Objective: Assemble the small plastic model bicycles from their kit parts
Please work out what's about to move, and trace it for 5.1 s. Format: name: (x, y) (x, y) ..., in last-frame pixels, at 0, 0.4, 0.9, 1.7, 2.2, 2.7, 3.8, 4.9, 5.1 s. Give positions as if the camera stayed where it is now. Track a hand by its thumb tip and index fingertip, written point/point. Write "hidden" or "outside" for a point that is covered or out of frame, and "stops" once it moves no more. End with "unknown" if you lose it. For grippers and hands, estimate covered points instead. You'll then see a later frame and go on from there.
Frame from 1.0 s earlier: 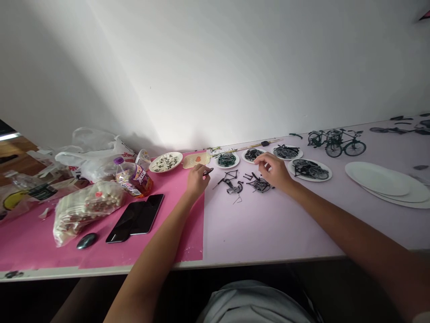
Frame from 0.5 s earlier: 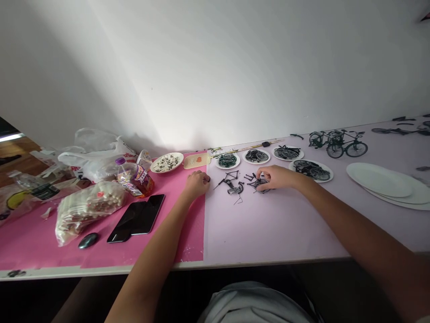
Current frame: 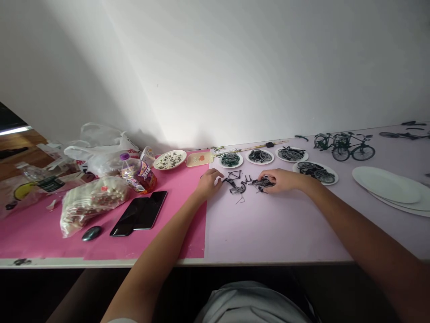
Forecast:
small spoked model wheel: (264, 183) (265, 174) (258, 171) (252, 173) (246, 176) (244, 178) (243, 180) stops
left hand: (219, 180)/(224, 179) (243, 195)/(245, 188) (244, 196)/(246, 195) (239, 188)/(244, 189) (225, 178)/(234, 173) (228, 180)/(235, 176) (229, 181)/(236, 178) (232, 180)/(236, 178) (233, 181)/(236, 178)
right hand: (264, 192)/(260, 183) (258, 176)/(262, 179) (257, 171)/(265, 177) (254, 171)/(258, 178) (249, 176)/(251, 180) (249, 178)/(248, 177) (247, 178)/(246, 178) stops

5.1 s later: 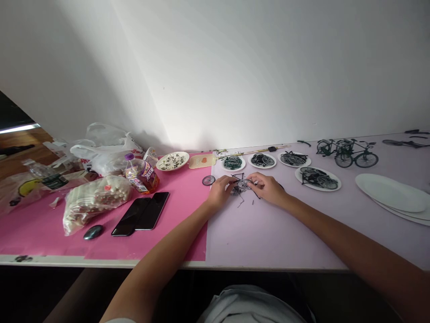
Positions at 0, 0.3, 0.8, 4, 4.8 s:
right hand: (248, 184)/(247, 182) (248, 185)/(247, 183) (245, 195)/(241, 178) (300, 175)/(367, 103) (264, 190)/(266, 193)

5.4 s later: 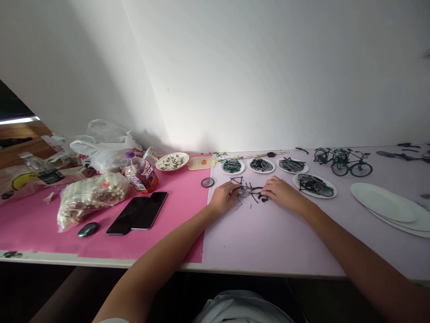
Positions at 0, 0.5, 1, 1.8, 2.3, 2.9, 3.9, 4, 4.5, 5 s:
curved black model mudguard: hidden hidden (269, 186) (259, 185) (247, 188) (247, 190) (247, 190) (247, 190) (248, 183) (249, 186)
left hand: (238, 190)/(242, 187) (239, 190)/(242, 187) (239, 190)/(243, 186) (241, 192)/(246, 188) (241, 193)/(246, 188) (244, 196)/(248, 188) (244, 194)/(249, 190) (244, 194)/(249, 189) (246, 199)/(248, 184) (247, 201)/(247, 187)
right hand: (262, 192)/(262, 198) (262, 191)/(263, 197) (259, 186)/(258, 187) (255, 187)/(254, 185) (253, 190)/(252, 188) (252, 192)/(252, 190) (252, 193)/(251, 190) (252, 193)/(251, 190) (255, 186)/(254, 183) (254, 189)/(252, 187)

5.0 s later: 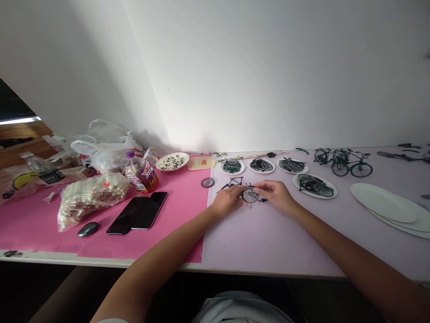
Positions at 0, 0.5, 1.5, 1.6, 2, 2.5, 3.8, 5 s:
small spoked model wheel: (250, 195) (250, 196) (253, 201) (252, 201) (249, 199) (249, 199) (243, 192) (240, 190)
curved black model mudguard: (249, 187) (249, 188) (246, 197) (246, 198) (245, 202) (243, 200) (236, 195) (236, 196)
left hand: (247, 201)/(247, 187) (248, 202)/(247, 189) (254, 212)/(256, 191) (254, 213)/(257, 192) (253, 210)/(251, 192) (254, 210)/(251, 192) (249, 203)/(244, 185) (244, 201)/(242, 183)
right hand: (254, 189)/(252, 187) (253, 190)/(251, 189) (250, 192)/(247, 184) (250, 193)/(246, 185) (250, 194)/(246, 185) (249, 195)/(245, 186) (256, 186)/(254, 180) (262, 184)/(255, 184)

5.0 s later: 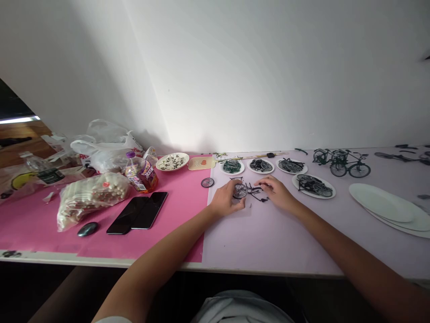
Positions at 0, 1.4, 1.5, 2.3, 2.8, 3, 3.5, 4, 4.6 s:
small spoked model wheel: (240, 190) (244, 195) stops
curved black model mudguard: (236, 196) (240, 202) stops
left hand: (244, 201)/(242, 183) (249, 205)/(247, 188) (250, 205)/(247, 189) (250, 206)/(249, 193) stops
right hand: (261, 184)/(255, 184) (253, 193)/(251, 192) (252, 193)/(250, 192) (251, 193)/(249, 191) (251, 194)/(249, 190) (251, 194)/(249, 191) (251, 193)/(250, 185) (251, 195)/(249, 189) (250, 196)/(249, 191)

